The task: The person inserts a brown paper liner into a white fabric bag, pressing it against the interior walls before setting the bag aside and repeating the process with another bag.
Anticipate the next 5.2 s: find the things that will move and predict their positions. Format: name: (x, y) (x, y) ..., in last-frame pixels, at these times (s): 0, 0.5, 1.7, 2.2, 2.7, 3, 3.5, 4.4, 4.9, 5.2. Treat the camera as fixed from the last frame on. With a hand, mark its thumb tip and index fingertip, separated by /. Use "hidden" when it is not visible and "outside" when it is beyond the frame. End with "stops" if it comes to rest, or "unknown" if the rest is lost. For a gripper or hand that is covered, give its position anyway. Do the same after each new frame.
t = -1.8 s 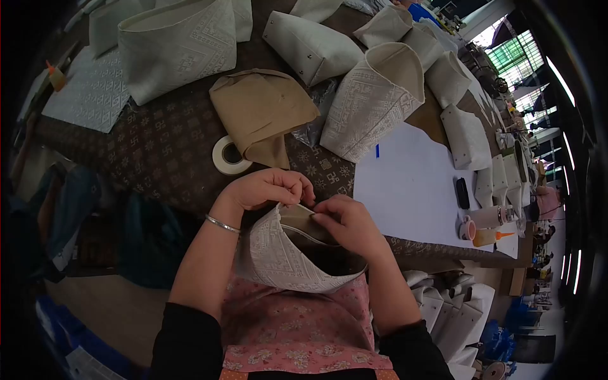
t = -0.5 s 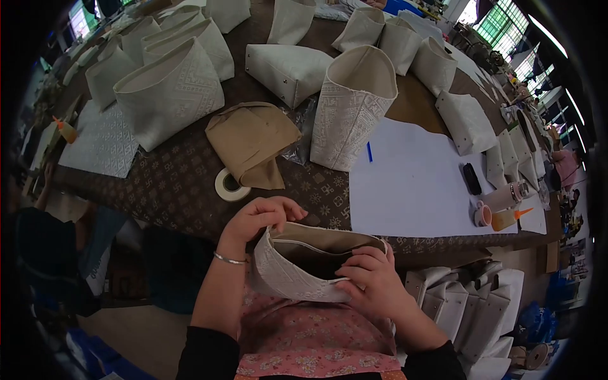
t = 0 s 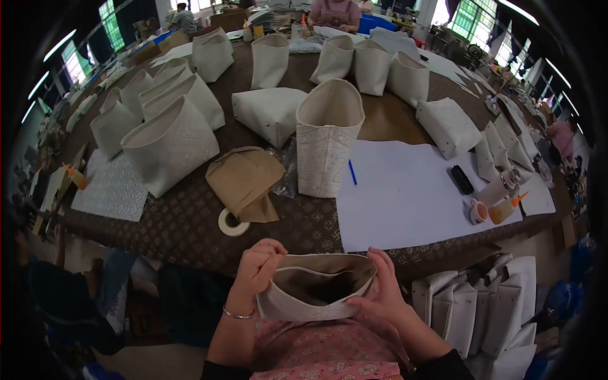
white embossed fabric bag: (316, 288) (352, 305) (533, 286) (514, 291) stops
white embossed fabric bag: (269, 113) (269, 113) (269, 113) (269, 113) (269, 113) (269, 113) (269, 113) (243, 105) (292, 293) (302, 290)
left hand: (278, 257)/(275, 270) (275, 279)/(275, 283) (310, 249)/(306, 250) (309, 249)/(304, 251) (308, 250)/(304, 251) (309, 250)/(304, 251) (291, 194)/(287, 181) (215, 157)/(208, 146) (246, 316)/(248, 305) (252, 291)/(252, 279)
right hand: (350, 293)/(364, 261) (380, 312)/(376, 299) (525, 284)/(525, 277) (345, 173)/(339, 148) (310, 210)/(304, 206) (309, 187)/(306, 182) (310, 178)/(309, 174) (312, 178)/(311, 174) (321, 218)/(317, 214) (345, 278)/(341, 262)

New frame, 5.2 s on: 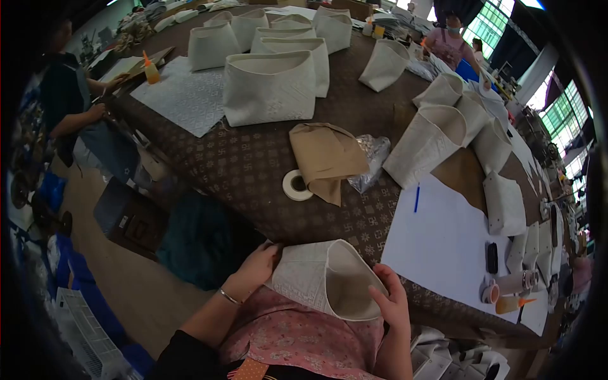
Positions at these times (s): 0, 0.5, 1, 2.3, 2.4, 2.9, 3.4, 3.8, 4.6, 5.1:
white embossed fabric bag: (325, 279) (336, 281) (341, 278) (351, 286) (317, 264) (331, 278) (330, 279) (329, 288) (333, 286) (339, 287)
brown paper liner: (326, 159) (326, 159) (326, 159) (414, 206) (444, 280) (440, 260) (360, 296) (326, 289) (330, 283) (332, 283)
left hand: (276, 257)/(281, 246) (310, 253)/(317, 244) (312, 254)/(316, 247) (360, 232)/(365, 224) (387, 313)/(405, 301) (300, 293)/(286, 241) (298, 297)/(296, 250) (291, 290)/(295, 250) (317, 313)/(326, 303) (328, 313)/(333, 298)
right hand: (371, 288)/(374, 272) (386, 302)/(387, 285) (410, 292)/(398, 279) (410, 303)/(418, 273) (397, 314)/(387, 284) (421, 280)/(433, 263) (372, 301)/(369, 278) (325, 303)/(346, 291) (351, 288)/(341, 278) (337, 298)/(342, 295)

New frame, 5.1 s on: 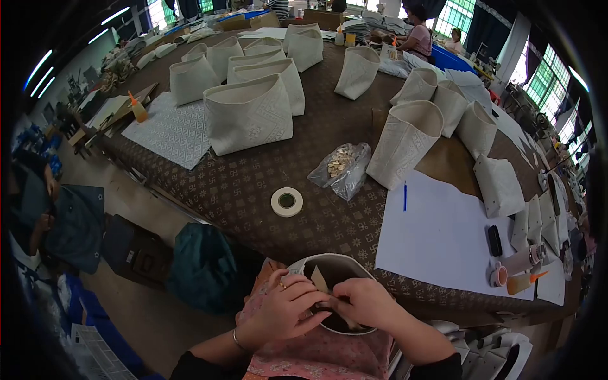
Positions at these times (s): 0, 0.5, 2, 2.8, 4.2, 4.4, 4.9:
white embossed fabric bag: (331, 292) (340, 288) (343, 289) (344, 290) (345, 290) (342, 288) (339, 290)
brown paper liner: (325, 289) (329, 295) (332, 298) (333, 298) (337, 293) (335, 292) (329, 301)
left hand: (323, 317)/(326, 302) (329, 304)/(316, 295) (302, 281)/(298, 279) (297, 280)/(297, 276) (305, 268)/(311, 264) (309, 280)/(307, 255) (305, 296)/(295, 263)
right hand: (332, 303)/(337, 300) (325, 310)/(335, 306) (317, 273)/(314, 268) (311, 274)/(315, 268) (323, 268)/(322, 262) (323, 266)/(321, 261) (305, 284)/(304, 278)

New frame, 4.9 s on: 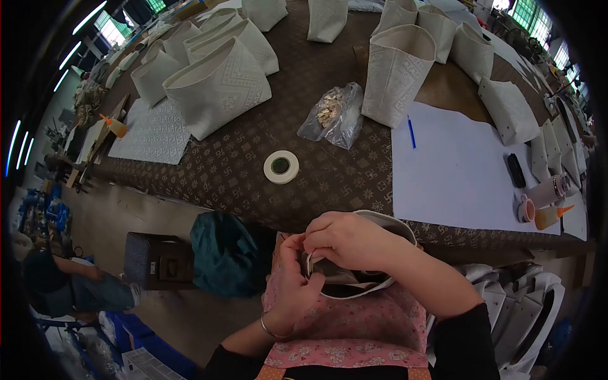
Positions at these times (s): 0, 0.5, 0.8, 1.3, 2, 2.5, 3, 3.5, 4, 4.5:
white embossed fabric bag: (356, 256) (354, 258) (354, 258) (358, 261) (309, 263) (360, 275) (371, 251) (375, 254) stops
brown paper liner: (348, 271) (347, 273) (347, 273) (356, 275) (312, 265) (363, 279) (381, 242) (359, 247) (366, 254) (365, 252)
left hand: (320, 269)/(302, 235) (324, 282)/(311, 235) (323, 283)/(312, 236) (320, 285)/(305, 240) (227, 256)/(236, 240) (295, 272)/(293, 248) (341, 297)/(344, 284) (343, 272)/(343, 256) (338, 251)/(340, 248) (332, 239)/(336, 228)
right hand: (316, 257)/(313, 251) (323, 262)/(317, 259) (324, 266)/(318, 260) (311, 273)/(305, 270) (371, 287)/(359, 275) (410, 281)/(404, 266) (343, 255)/(337, 252) (353, 242)/(360, 236) (357, 248)/(361, 243) (353, 233)/(347, 224)

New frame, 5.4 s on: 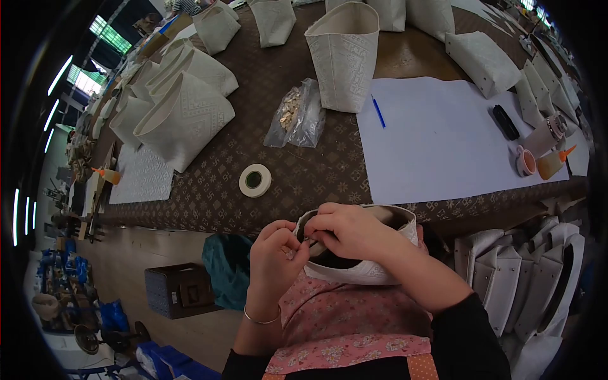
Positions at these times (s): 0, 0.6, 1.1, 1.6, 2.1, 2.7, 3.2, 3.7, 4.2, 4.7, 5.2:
white embossed fabric bag: (355, 247) (357, 245) (357, 244) (355, 244) (356, 243) (355, 243) (338, 249) (330, 259) (332, 249) stops
brown paper liner: (344, 249) (347, 248) (347, 249) (342, 250) (342, 248) (340, 249) (328, 248) (330, 260) (332, 248) stops
left hand: (304, 245)/(295, 247) (301, 239)/(294, 236) (299, 236)/(293, 234) (293, 234)/(287, 233) (296, 228)/(285, 221) (295, 226)/(288, 217) (267, 241)/(264, 240) (266, 240)/(265, 236) (282, 238)/(285, 219) stops
right hand: (317, 236)/(311, 233) (309, 234)/(307, 227) (309, 231)/(307, 225) (311, 226)/(309, 213) (310, 226)/(305, 212) (309, 225)/(306, 221) (380, 223)/(385, 194) (391, 263)/(386, 246) (385, 230)/(388, 223) (374, 227)/(375, 219) (359, 223)/(361, 218)

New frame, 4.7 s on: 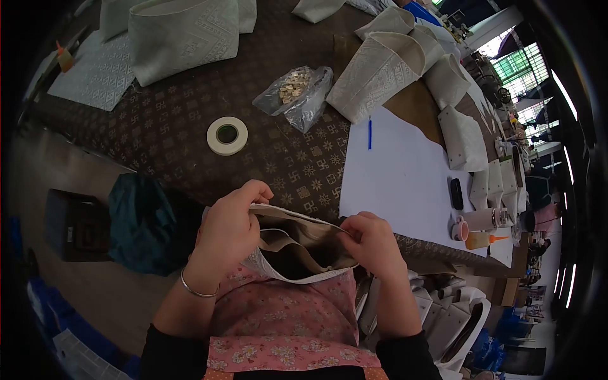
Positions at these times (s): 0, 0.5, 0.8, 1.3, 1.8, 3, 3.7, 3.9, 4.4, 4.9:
white embossed fabric bag: (297, 246) (298, 246) (297, 245) (294, 244) (295, 246) (294, 249) (295, 246) (295, 245) (285, 240) (284, 241)
brown paper liner: (298, 244) (298, 244) (296, 244) (293, 244) (293, 244) (294, 247) (295, 238) (293, 236) (285, 233) (287, 234)
left hand: (248, 213)/(266, 197) (246, 216)/(266, 198) (246, 215)/(266, 198) (245, 213)/(264, 195) (264, 212)/(267, 195) (268, 203)/(272, 198) (273, 207)/(278, 194) (277, 208)/(283, 195) (206, 189)/(223, 183) (224, 207)/(246, 212)
right hand: (342, 236)/(344, 228) (331, 227)/(333, 224) (325, 222)/(326, 217) (314, 221)/(314, 214) (306, 211)/(308, 207) (292, 208)/(288, 198) (270, 263)/(263, 218) (266, 271)/(249, 225) (270, 269)/(257, 216) (314, 288)/(325, 262)

